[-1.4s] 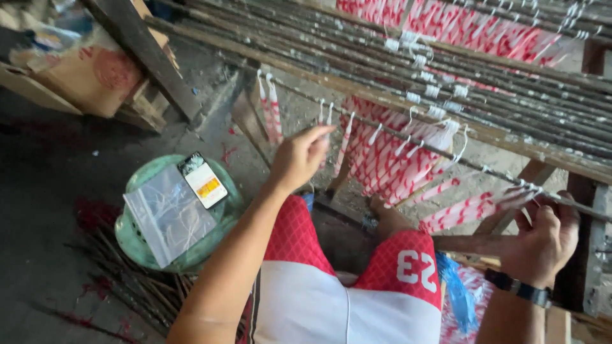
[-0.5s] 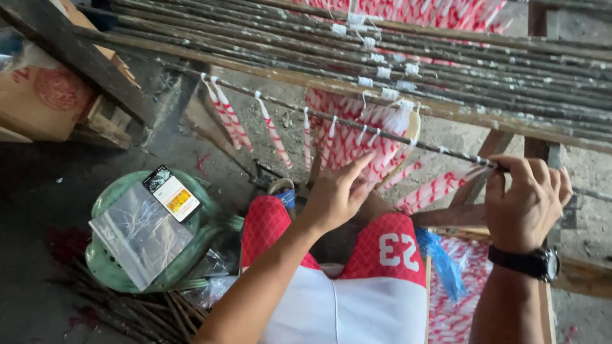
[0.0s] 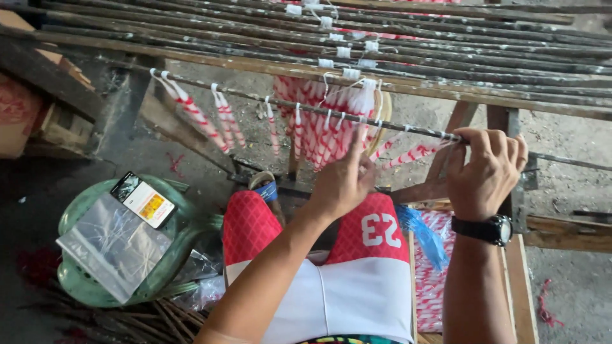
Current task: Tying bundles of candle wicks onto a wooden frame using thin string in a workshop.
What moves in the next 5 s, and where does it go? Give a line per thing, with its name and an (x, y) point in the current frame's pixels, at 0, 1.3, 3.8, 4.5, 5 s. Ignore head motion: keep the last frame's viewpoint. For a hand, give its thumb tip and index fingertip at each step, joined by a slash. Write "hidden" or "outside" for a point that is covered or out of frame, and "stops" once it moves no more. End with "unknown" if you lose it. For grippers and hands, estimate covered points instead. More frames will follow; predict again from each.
long thin wooden rod: (368, 121) (337, 118) (350, 120) stops
bunch of red and white candles: (330, 141) (321, 148) (339, 156) stops
short white string: hidden hidden (17, 249) (280, 202) (295, 221)
left hand: (372, 167)/(359, 127) (260, 115)/(251, 105) (43, 251)/(45, 252) (283, 214)/(282, 220) (270, 210)/(274, 213)
right hand: (461, 142)/(458, 136) (422, 140)/(426, 131) (382, 176)/(373, 171) (281, 237)/(279, 208) (325, 222)/(318, 220)

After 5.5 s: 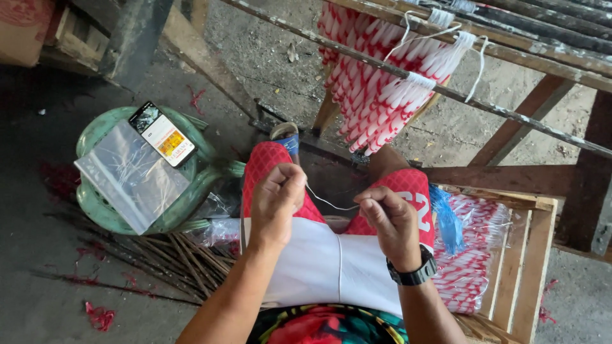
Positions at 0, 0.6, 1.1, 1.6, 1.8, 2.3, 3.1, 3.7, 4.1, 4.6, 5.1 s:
long thin wooden rod: (421, 81) (421, 81) (421, 81) (418, 78) (407, 102) (397, 94) (397, 94) (391, 83) (394, 82) (386, 82) (383, 84)
bunch of red and white candles: (384, 117) (384, 117) (384, 117) (384, 117) (384, 117) (381, 135) (380, 133) (384, 133) (387, 130) (410, 130) (413, 123)
short white string: (328, 203) (349, 185) (362, 117) (382, 16) (375, 24) (366, 20) (351, 26) (347, 5) outside (395, 103) (401, 103)
left hand: (301, 175)/(305, 182) (319, 187)/(307, 157) (379, 188)/(378, 193) (364, 19)/(352, 24) (355, 35)/(344, 39) (348, 31)/(340, 34) (343, 19)/(336, 23) (346, 9)/(340, 18) (327, 9)/(327, 18) (381, 110)/(383, 108) (390, 109)/(389, 110)
right hand: (367, 199)/(357, 200) (393, 212)/(399, 181) (429, 165)/(431, 151) (489, 93)/(484, 91) (484, 130)/(483, 122) (405, 122)/(431, 124) (420, 107)/(424, 118) (435, 100)/(434, 111) (434, 101)/(440, 97) (438, 102)/(440, 100) (436, 104)/(438, 107)

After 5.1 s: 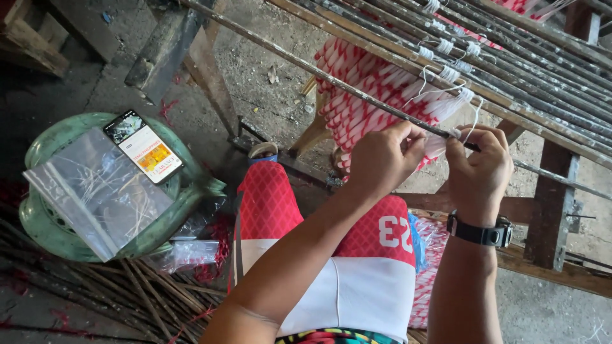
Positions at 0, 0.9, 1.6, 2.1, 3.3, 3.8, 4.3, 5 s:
long thin wooden rod: (406, 118) (415, 121) (423, 122) (423, 121) (409, 115) (418, 114) (419, 117) (422, 117)
bunch of red and white candles: (424, 153) (405, 160) (408, 155) (397, 160) (397, 160) (399, 163) (403, 166) (405, 168)
short white string: (432, 137) (443, 139) (448, 140) (457, 105) (443, 99) hidden hidden hidden
left hand: (423, 141)/(419, 142) (435, 146)/(435, 140) (443, 149)/(442, 143) (445, 108)/(447, 104) (433, 102)/(431, 99) (440, 126)/(433, 131) (438, 127)/(431, 139) (435, 127)/(432, 139)
right hand: (455, 140)/(457, 142) (453, 141)/(458, 141) (461, 139)/(468, 142) (446, 134)/(474, 141) (449, 134)/(454, 146) (460, 129)/(459, 137) (457, 129)/(456, 137) (455, 130)/(456, 139)

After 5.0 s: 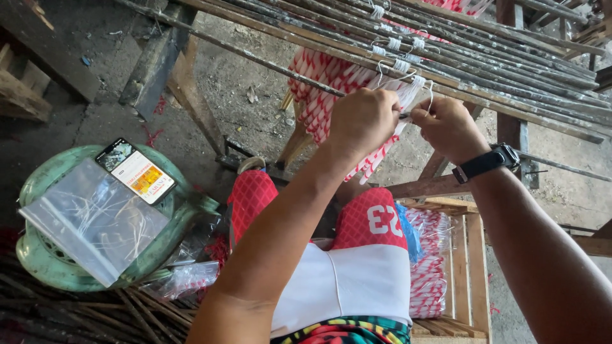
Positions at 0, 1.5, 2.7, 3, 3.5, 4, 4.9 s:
long thin wooden rod: (380, 108) (382, 111) (396, 112) stops
bunch of red and white candles: (375, 155) (387, 151) (415, 149) stops
short white string: hidden hidden hidden (467, 88) (454, 81) (456, 84) (471, 74)
left hand: (390, 113)/(390, 124) (407, 116)/(400, 120) (460, 103)/(457, 96) (468, 89)/(460, 92) (452, 88)/(451, 78) (445, 102)/(442, 104) (476, 94)/(475, 83)
right hand: (410, 115)/(413, 123) (420, 119)/(415, 121) (471, 90)/(480, 94) (472, 95)/(464, 90) (457, 87)/(454, 93) (473, 80)/(464, 80) (476, 80)/(469, 83)

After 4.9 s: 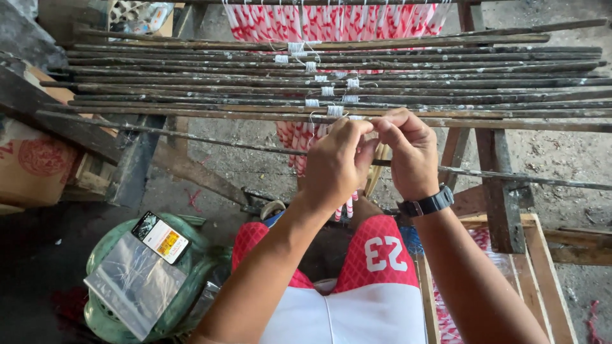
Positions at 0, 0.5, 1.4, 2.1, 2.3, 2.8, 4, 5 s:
short white string: (369, 120) (346, 131) (343, 162) (368, 135) (371, 135) hidden (350, 173) (354, 170)
left hand: (375, 139)/(369, 130) (346, 141)/(347, 144) (346, 144)/(342, 146) (368, 143)/(365, 141) (372, 145)/(369, 142) (343, 181)/(343, 182) (348, 171)/(348, 172) (349, 168)/(350, 170)
right hand: (380, 123)/(377, 126) (352, 142)/(344, 140) (356, 151)/(356, 149) (376, 134)/(376, 134) (377, 137)/(377, 138) (369, 174)/(362, 178) (356, 173)/(359, 180) (361, 174)/(362, 177)

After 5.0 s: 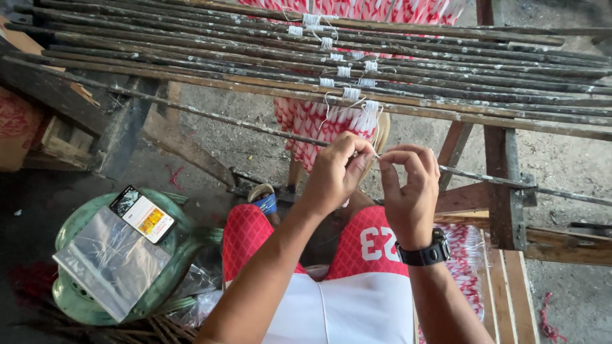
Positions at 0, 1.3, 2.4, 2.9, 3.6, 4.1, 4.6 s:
left hand: (371, 154)/(372, 156) (372, 151)/(375, 158) (374, 153)/(376, 160) (374, 156)/(377, 161) (372, 165)/(385, 152) (405, 174)/(411, 167) (368, 155)/(365, 152)
right hand: (385, 161)/(385, 164) (381, 163)/(382, 162) (376, 162)/(384, 159) (382, 161)/(384, 164) (397, 160)/(396, 165) (388, 170)/(385, 159) (380, 145)/(380, 145)

